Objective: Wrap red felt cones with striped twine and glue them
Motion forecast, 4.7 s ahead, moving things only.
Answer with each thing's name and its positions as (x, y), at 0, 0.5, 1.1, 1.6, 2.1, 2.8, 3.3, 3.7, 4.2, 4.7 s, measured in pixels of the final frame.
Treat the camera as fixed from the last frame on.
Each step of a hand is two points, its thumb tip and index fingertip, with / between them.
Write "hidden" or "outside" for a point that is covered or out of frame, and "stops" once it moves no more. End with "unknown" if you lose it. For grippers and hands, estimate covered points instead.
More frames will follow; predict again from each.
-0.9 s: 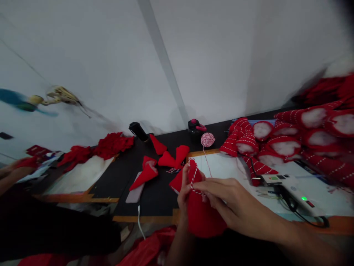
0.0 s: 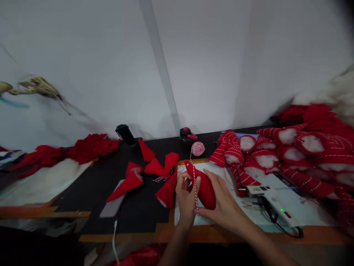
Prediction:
red felt cone: (202, 186) (194, 196) stops
ball of red and white twine: (198, 149) (198, 149) (193, 148) (195, 150) (194, 151) (194, 148) (126, 121) (153, 123) (191, 126) (232, 129)
loose bundle of striped twine: hidden hidden hidden hidden hidden (206, 158) (237, 168) (247, 159) (232, 139) (216, 153)
left hand: (199, 177)/(192, 180) (196, 188)/(190, 183) (186, 163)/(183, 161) (193, 142)/(195, 142) (190, 143)/(190, 142) (188, 143)/(185, 144) (115, 122)/(128, 118) unknown
right hand: (199, 208)/(203, 171) (200, 167)/(200, 162) (194, 150)/(195, 143) (200, 155)/(198, 145) (202, 154)/(202, 150) (208, 157)/(209, 154) (242, 165)/(233, 156) (263, 154)/(248, 144) (234, 133)/(227, 125) (235, 117)/(235, 120)

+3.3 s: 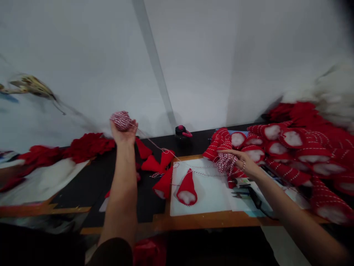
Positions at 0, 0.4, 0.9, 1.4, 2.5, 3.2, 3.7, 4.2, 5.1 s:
red felt cone: (187, 189) (187, 189) (187, 189) (187, 189) (187, 189) (191, 186) (204, 183) (206, 187) (204, 188)
ball of red and white twine: (122, 120) (149, 122) (184, 124) (221, 126) stops
loose bundle of striped twine: (227, 163) (235, 154) (222, 136) (207, 149) stops
right hand: (230, 160)/(222, 152) (245, 148)/(234, 140) (222, 131)/(216, 123) (224, 116)/(225, 118) (203, 117)/(206, 111) (192, 189)/(195, 172) (200, 180)/(203, 170) (206, 182)/(204, 171) (204, 181)/(200, 173)

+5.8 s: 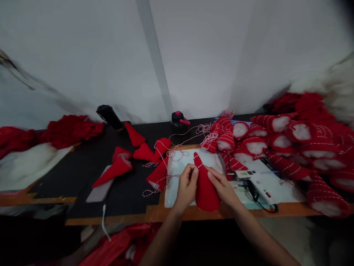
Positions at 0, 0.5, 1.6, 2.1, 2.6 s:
red felt cone: (206, 186) (206, 180) (209, 179) (210, 179) (211, 175)
right hand: (206, 174)/(199, 166) (208, 173)/(203, 165) (213, 178)/(212, 167) (215, 177)/(212, 167) (210, 178)/(213, 165)

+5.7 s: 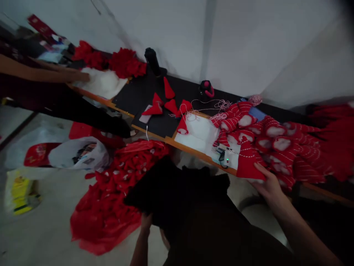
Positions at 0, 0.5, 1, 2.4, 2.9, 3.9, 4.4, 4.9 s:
red felt cone: (249, 161) (256, 169) (252, 165) (243, 108) (270, 108) (308, 96) (302, 100) (301, 108)
right hand: (253, 165)/(255, 161) (261, 172)/(258, 166) (258, 166)/(251, 157) (248, 117)/(250, 108) (283, 119)/(274, 113) (324, 103)/(324, 93) (314, 110)/(308, 101) (312, 113)/(307, 105)

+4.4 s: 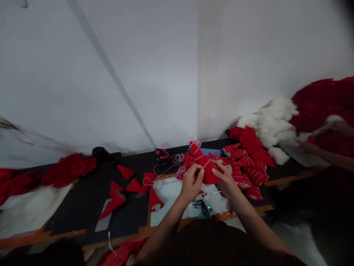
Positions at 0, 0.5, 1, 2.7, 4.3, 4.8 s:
red felt cone: (206, 165) (209, 169) (210, 170) (214, 179) (216, 167) (227, 174)
left hand: (203, 170)/(204, 174) (204, 175)/(205, 179) (201, 177)/(199, 184) (203, 181)/(202, 186) (194, 169)/(195, 171) (212, 192)/(213, 187)

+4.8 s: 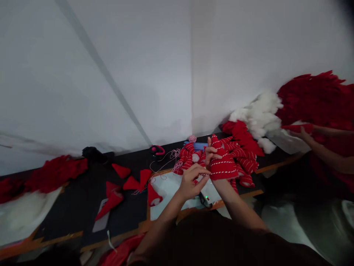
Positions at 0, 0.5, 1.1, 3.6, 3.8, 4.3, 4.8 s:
red felt cone: (222, 161) (191, 173) (179, 186) (176, 187) stops
white hot glue gun: (205, 196) (205, 196) (200, 191) (186, 189) (186, 188) (183, 186) hidden
left hand: (210, 178)/(210, 173) (182, 174)/(184, 172) (180, 198)/(182, 197) stops
right hand: (217, 154)/(213, 144) (198, 172)/(197, 171) (202, 191)/(206, 193) (188, 194)/(190, 193) (189, 193)/(190, 192) (186, 191)/(188, 188) unknown

